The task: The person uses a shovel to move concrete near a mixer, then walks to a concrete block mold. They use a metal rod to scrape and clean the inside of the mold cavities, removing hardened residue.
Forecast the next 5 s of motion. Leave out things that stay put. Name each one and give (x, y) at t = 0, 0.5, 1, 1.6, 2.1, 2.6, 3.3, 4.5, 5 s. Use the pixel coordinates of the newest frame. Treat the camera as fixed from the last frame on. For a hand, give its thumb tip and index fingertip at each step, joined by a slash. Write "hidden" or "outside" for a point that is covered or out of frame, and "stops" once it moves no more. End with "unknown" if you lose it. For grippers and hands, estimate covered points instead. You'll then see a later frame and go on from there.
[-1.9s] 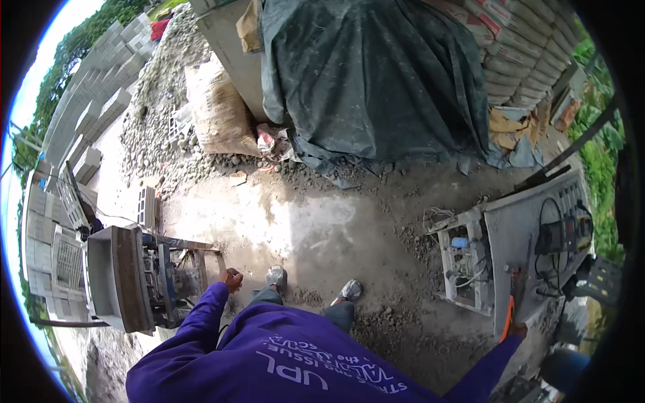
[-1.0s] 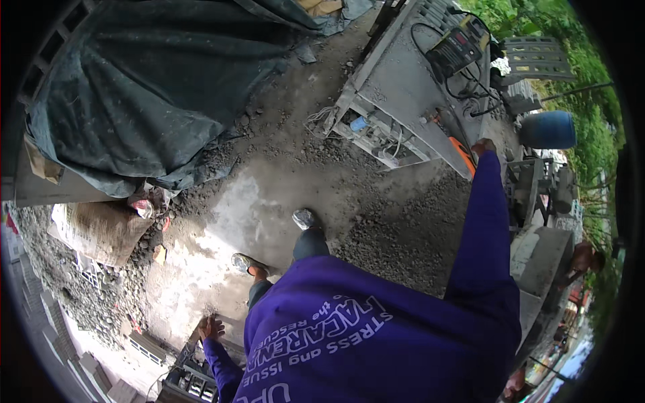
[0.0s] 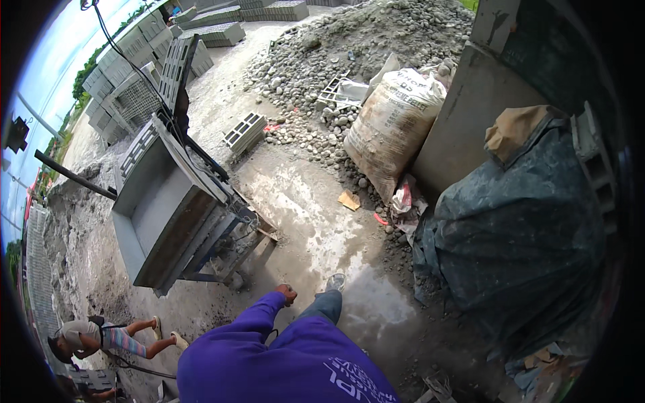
thin metal rod: hidden hidden (343, 98) (245, 37) (209, 40) (155, 76) (114, 115) hidden (130, 126)
left hand: (295, 294)/(293, 297) (314, 202)/(314, 207) (252, 162)/(254, 167) (227, 100)/(230, 103) (200, 69)/(201, 74) (164, 86)/(164, 89) (162, 50)/(169, 48) (175, 47)/(179, 47) (170, 49)/(178, 48)
right hand: (398, 336)/(397, 336) (406, 252)/(404, 256) (350, 92)/(353, 96) (249, 27)/(253, 31) (203, 29)/(206, 34) (144, 70)/(150, 70) (94, 112)/(101, 111) (128, 132)/(128, 132) (119, 127)/(121, 128)

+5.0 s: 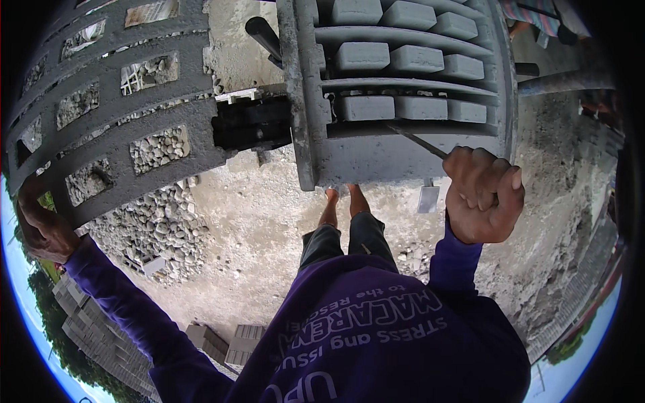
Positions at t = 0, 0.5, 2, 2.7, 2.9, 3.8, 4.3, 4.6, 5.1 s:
thin metal rod: (421, 142) hidden hidden hidden hidden hidden (384, 138) (389, 133) (397, 124)
left hand: (24, 195)/(31, 176) (24, 191)/(30, 172) (28, 181)/(32, 171) (25, 183)/(33, 171) (27, 184)/(33, 171) (24, 179)/(30, 170) (25, 182)/(31, 168) (34, 177)/(34, 171) (28, 181)/(32, 172)
right hand: (492, 164)/(470, 195) (448, 129)/(427, 152) (444, 124)/(429, 154) (474, 121)/(447, 156) (443, 112)/(428, 145) (405, 123)/(407, 155) (424, 142)/(422, 163) (439, 101)/(433, 140) (446, 92)/(442, 130)

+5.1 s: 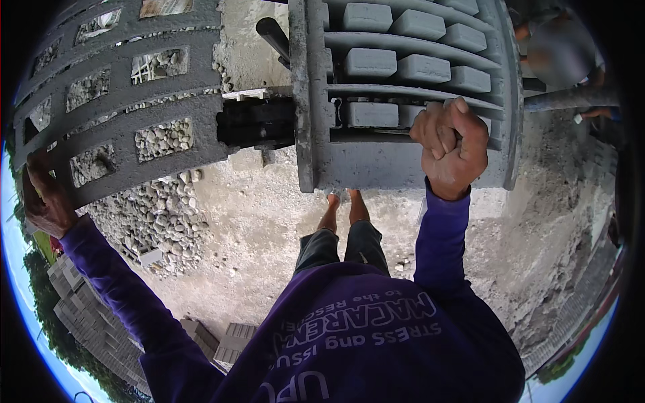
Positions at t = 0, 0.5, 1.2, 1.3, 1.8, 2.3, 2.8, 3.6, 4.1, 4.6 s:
thin metal rod: (399, 131) (429, 134) (463, 138) (470, 145) (459, 137) (454, 141) (450, 144) (448, 138) (472, 135) (481, 143)
right hand: (449, 101)/(444, 140) (403, 128)/(404, 159) (509, 134)/(493, 161) (526, 149)/(509, 179) (500, 130)/(491, 159) (480, 144)/(470, 167) (500, 164)/(487, 182) (503, 134)/(489, 162) (509, 138)/(500, 161) (523, 155)/(512, 178)

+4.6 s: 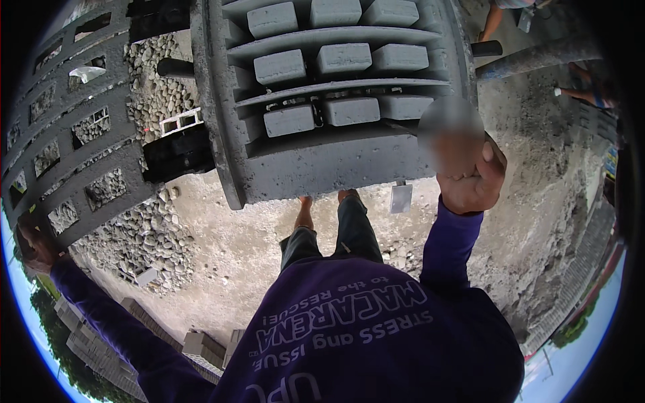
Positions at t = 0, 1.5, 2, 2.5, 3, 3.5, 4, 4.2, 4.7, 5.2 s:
thin metal rod: (405, 129) (403, 127) (435, 137) (406, 124) (427, 129) (436, 131) (445, 133) (425, 124) (453, 131) (458, 134)
right hand: (462, 134)/(454, 164) (448, 139)/(446, 162) (514, 128)/(496, 165) (467, 107)/(454, 135) (479, 115)/(469, 141) (450, 137)/(448, 155) (513, 122)/(498, 152) (471, 111)/(461, 132) (504, 114)/(496, 142) (469, 142)/(463, 159)

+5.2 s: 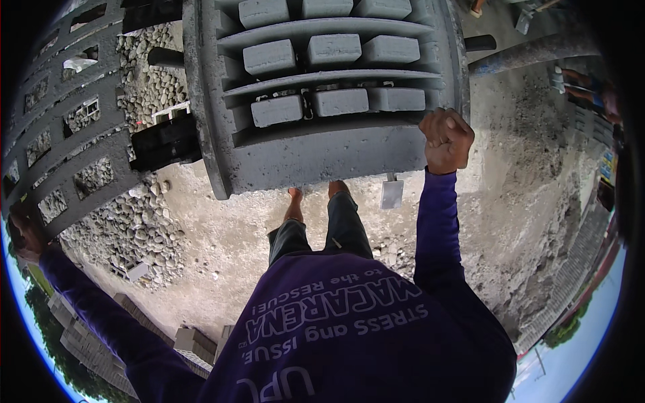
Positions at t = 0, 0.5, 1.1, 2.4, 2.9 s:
thin metal rod: (443, 121) (447, 125) hidden hidden (406, 76)
left hand: (18, 207)/(18, 205) (18, 208)/(19, 205) (26, 223)/(18, 218) stops
right hand: (456, 130)/(450, 148) (557, 142)/(530, 165) (454, 66)/(446, 81) (445, 51)/(439, 74) (459, 72)/(456, 98)

